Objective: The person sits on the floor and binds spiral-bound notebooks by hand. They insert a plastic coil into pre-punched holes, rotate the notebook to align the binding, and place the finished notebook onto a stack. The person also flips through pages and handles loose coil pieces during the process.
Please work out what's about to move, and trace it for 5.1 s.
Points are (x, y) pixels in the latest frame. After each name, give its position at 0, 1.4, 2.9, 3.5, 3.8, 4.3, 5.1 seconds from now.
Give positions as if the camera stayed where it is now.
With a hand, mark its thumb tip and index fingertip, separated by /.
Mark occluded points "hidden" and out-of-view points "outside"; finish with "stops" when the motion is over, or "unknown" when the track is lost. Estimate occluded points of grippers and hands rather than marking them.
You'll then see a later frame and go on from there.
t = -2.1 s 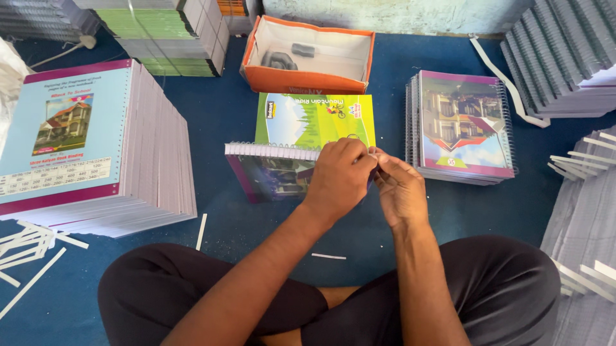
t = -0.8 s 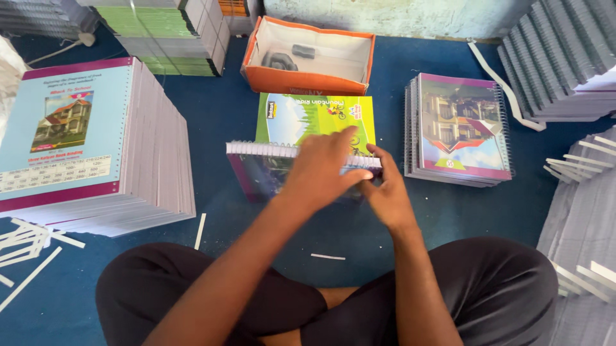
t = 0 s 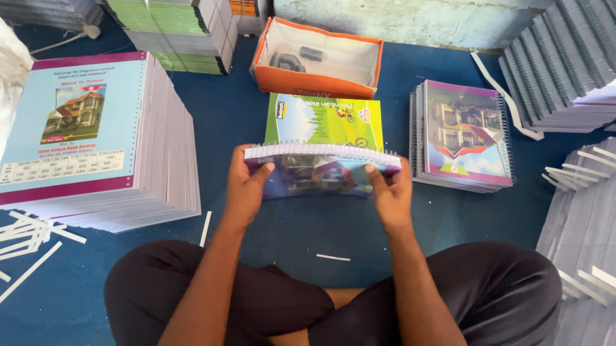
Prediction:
spiral-bound notebook with house cover: (320, 171) (337, 174) (484, 111) (467, 124) (465, 126) stops
left hand: (272, 165)/(262, 148) (328, 169)/(336, 157) (444, 101)/(442, 100) (430, 117)/(422, 113) (424, 117)/(419, 114) (419, 117)/(402, 105) (428, 117)/(405, 98)
right hand: (370, 166)/(380, 157) (362, 180)/(371, 165) (516, 124)/(519, 109) (495, 132)/(503, 121) (495, 133)/(505, 121) (487, 138)/(502, 125) (484, 140)/(497, 134)

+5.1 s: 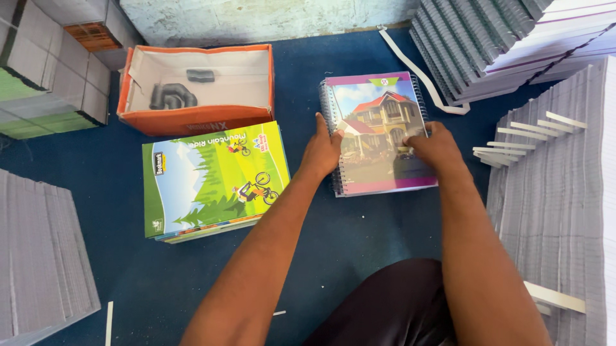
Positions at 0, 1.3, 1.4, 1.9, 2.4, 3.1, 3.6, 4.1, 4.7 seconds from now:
spiral-bound notebook with house cover: (379, 133) (353, 171) stops
left hand: (341, 129)/(315, 111) (183, 256)/(172, 231) (186, 259)/(175, 230) (176, 248)/(155, 218) (166, 251)/(145, 223) outside outside outside outside
right hand: (407, 141)/(422, 129) (227, 276)/(227, 267) (228, 273)/(228, 265) (269, 201)/(287, 191) (268, 208)/(296, 179) (261, 214)/(277, 180) (265, 217)/(282, 180) (260, 212)/(268, 177) outside/(27, 263)

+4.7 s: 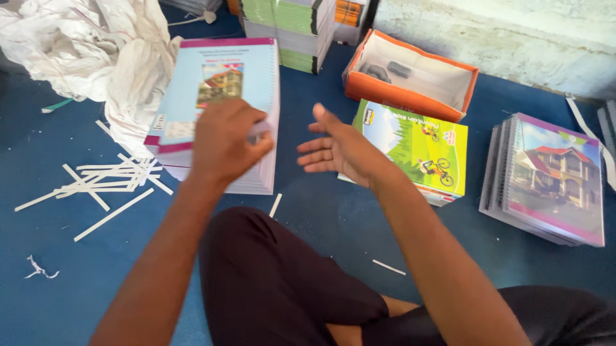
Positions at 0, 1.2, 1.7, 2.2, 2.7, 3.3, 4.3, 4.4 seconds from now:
unbound punched notebook with house cover: (218, 94) (434, 137) (417, 147) (416, 160) (415, 162) (412, 161) (413, 167) (416, 171)
left hand: (267, 134)/(261, 120) (342, 114)/(374, 140) (352, 110)/(394, 116) (375, 150)/(374, 139) (375, 148)/(373, 145) (373, 153)/(368, 144) (377, 157)/(372, 147) (379, 159)/(375, 149)
right hand: (322, 112)/(312, 130) (470, 139)/(463, 122) (493, 170)/(469, 135) (449, 192)/(436, 164) (442, 204)/(426, 169) (414, 213)/(425, 169) (473, 165)/(470, 173) (475, 167)/(468, 177)

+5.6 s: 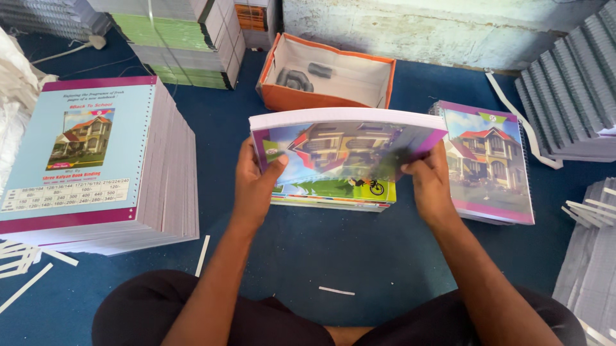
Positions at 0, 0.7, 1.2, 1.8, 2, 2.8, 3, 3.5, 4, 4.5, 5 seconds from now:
unbound punched notebook with house cover: (346, 146) (349, 148) (347, 144) (348, 144) (348, 144) (337, 151) (336, 161) (339, 171) (339, 173) (335, 175) (333, 174)
left hand: (285, 159)/(274, 137) (282, 155)/(273, 136) (283, 156)/(276, 142) (286, 158)/(277, 143) (287, 160)/(275, 142) (280, 156)/(274, 149) (284, 162)/(281, 156) (290, 169)/(284, 166) (291, 171)/(278, 167) (291, 176)/(284, 162) (293, 174)/(285, 162)
right hand: (408, 169)/(411, 137) (407, 162)/(406, 147) (397, 160)/(403, 144) (388, 163)/(397, 146) (390, 164)/(398, 146) (388, 159)/(389, 144) (385, 162)/(383, 151) (384, 172)/(387, 163) (383, 177)/(414, 151) (379, 178)/(391, 160) (351, 190)/(351, 177)

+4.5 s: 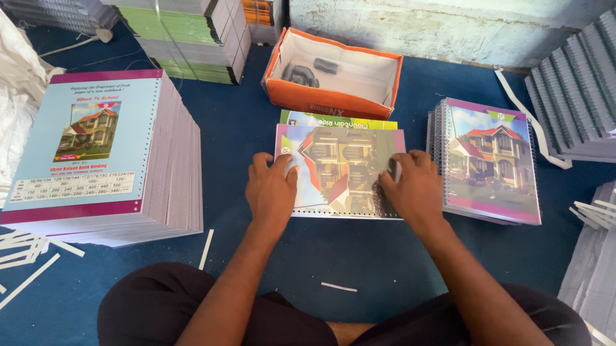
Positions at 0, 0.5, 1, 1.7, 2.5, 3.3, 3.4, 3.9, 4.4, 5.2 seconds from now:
gray plastic binding coil: (301, 73) (301, 73) (301, 73) (305, 72) (316, 57) (335, 154) (339, 164) (334, 188) (342, 194) (350, 197)
left hand: (295, 171)/(288, 157) (297, 169)/(289, 157) (307, 89)/(305, 86) (306, 86)/(300, 83) (315, 65)/(314, 53) (336, 168)/(333, 145) (338, 176)/(335, 153) (348, 195)/(347, 178) (354, 203)/(351, 185) (353, 206)/(352, 183)
right hand: (384, 175)/(396, 156) (356, 186)/(356, 173) (353, 178)/(359, 171) (352, 174)/(361, 168) (351, 175)/(359, 167) (370, 164)/(369, 149) (365, 171)/(362, 158) (355, 195)/(353, 181) (364, 206)/(360, 196) (387, 195)/(385, 194)

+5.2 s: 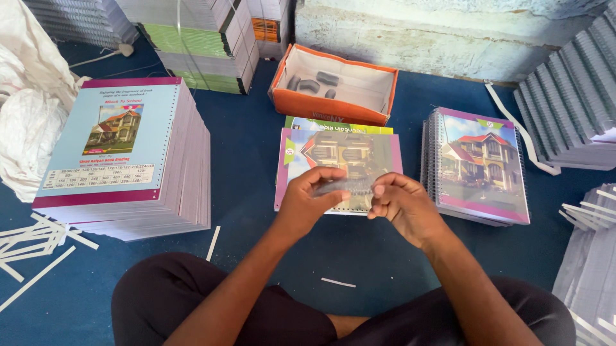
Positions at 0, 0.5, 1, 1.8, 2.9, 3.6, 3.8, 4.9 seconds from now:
gray plastic binding coil: (345, 188) (346, 188) (354, 176) (368, 180) (346, 145) (378, 165) (371, 171) (347, 193)
left hand: (347, 195)/(346, 176) (349, 195)/(343, 177) (329, 183)/(326, 169) (323, 186)/(334, 189) (202, 138)/(209, 141) (334, 171)/(335, 176) (347, 183)/(348, 179) (357, 198)/(357, 188)
right hand: (379, 187)/(377, 186) (371, 192)/(366, 194) (409, 167)/(405, 172) (426, 163)/(436, 174) (539, 156)/(540, 165) (438, 149)/(445, 162) (410, 156)/(416, 163) (367, 185)/(362, 182)

